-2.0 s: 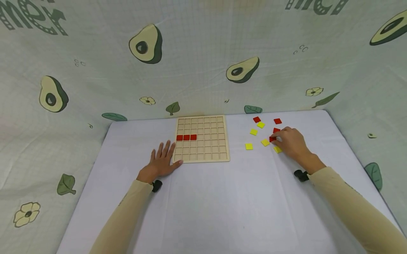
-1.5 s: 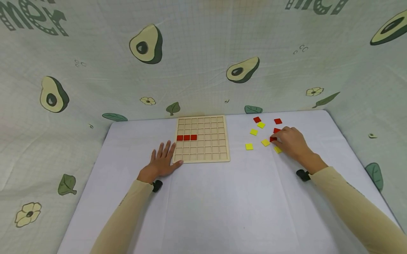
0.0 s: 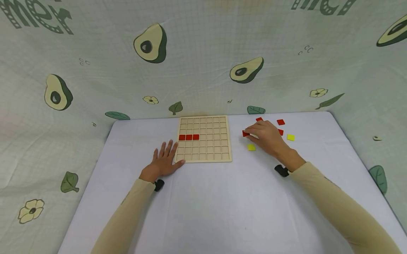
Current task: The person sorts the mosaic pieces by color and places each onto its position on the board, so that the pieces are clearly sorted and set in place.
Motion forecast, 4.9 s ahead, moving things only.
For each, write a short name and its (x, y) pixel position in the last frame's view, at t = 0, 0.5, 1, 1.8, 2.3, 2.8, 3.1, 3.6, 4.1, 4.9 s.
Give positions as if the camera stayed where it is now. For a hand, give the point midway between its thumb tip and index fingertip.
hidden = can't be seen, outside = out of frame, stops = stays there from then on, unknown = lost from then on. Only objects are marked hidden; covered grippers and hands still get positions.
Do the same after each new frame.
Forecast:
red square tile: (245, 133) (231, 134) (217, 135) (206, 136) (203, 135) stops
right hand: (248, 135) (232, 135) (218, 136) (206, 138) (202, 138) (202, 138) (202, 138) (203, 139) (205, 142) (246, 135)

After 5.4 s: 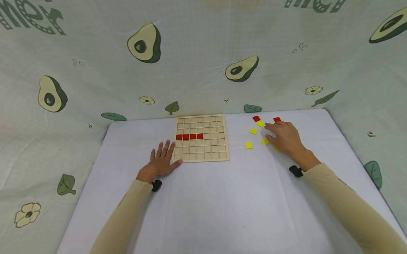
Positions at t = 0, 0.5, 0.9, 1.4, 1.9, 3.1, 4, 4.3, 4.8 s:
red square tile: (276, 130) (276, 130) (276, 130) (276, 130) (276, 131) (271, 128) (246, 129) (236, 130) (223, 131)
right hand: (269, 132) (280, 132) (281, 132) (279, 132) (279, 133) (274, 131) (249, 130) (238, 132) (224, 132)

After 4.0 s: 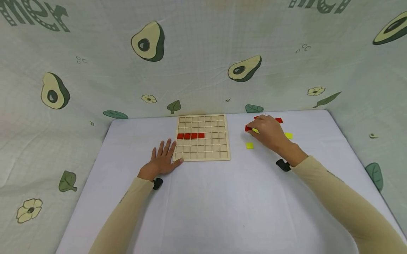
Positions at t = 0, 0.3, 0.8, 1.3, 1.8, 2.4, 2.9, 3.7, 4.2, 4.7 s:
red square tile: (248, 128) (238, 130) (225, 130) (214, 133) (208, 134) stops
right hand: (250, 130) (240, 132) (226, 131) (214, 135) (208, 136) (208, 136) (208, 136) (209, 138) (215, 139) (249, 129)

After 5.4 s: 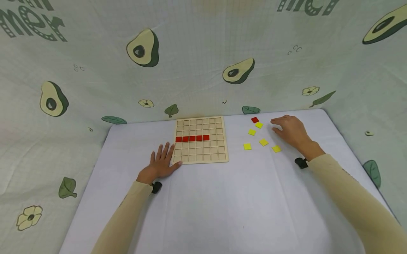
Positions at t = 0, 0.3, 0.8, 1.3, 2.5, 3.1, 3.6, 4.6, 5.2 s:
red square tile: (275, 121) (275, 121) (276, 121) (275, 121) (275, 122) (274, 120) (265, 121) (230, 130) (217, 134)
right hand: (276, 126) (279, 126) (280, 123) (280, 122) (281, 123) (280, 123) (270, 124) (234, 132) (219, 136)

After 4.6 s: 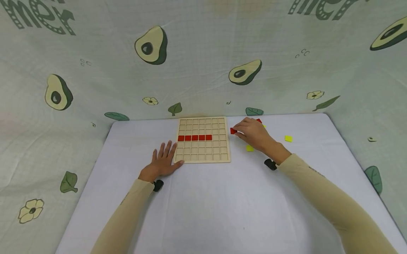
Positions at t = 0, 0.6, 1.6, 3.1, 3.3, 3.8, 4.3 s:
red square tile: (233, 131) (220, 134) (215, 137) stops
right hand: (237, 133) (222, 137) (217, 138) (229, 135) (240, 131) (259, 128) (263, 125)

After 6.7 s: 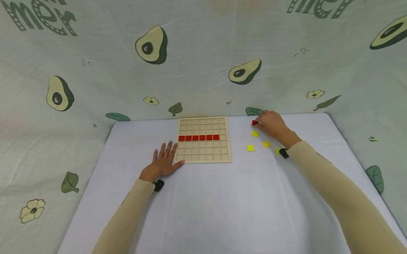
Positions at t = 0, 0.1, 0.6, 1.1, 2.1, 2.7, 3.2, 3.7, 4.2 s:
red square tile: (255, 123) (255, 123) (251, 127) (245, 132) (229, 138) (224, 139) stops
right hand: (259, 125) (259, 125) (255, 129) (249, 133) (232, 140) (226, 141) stops

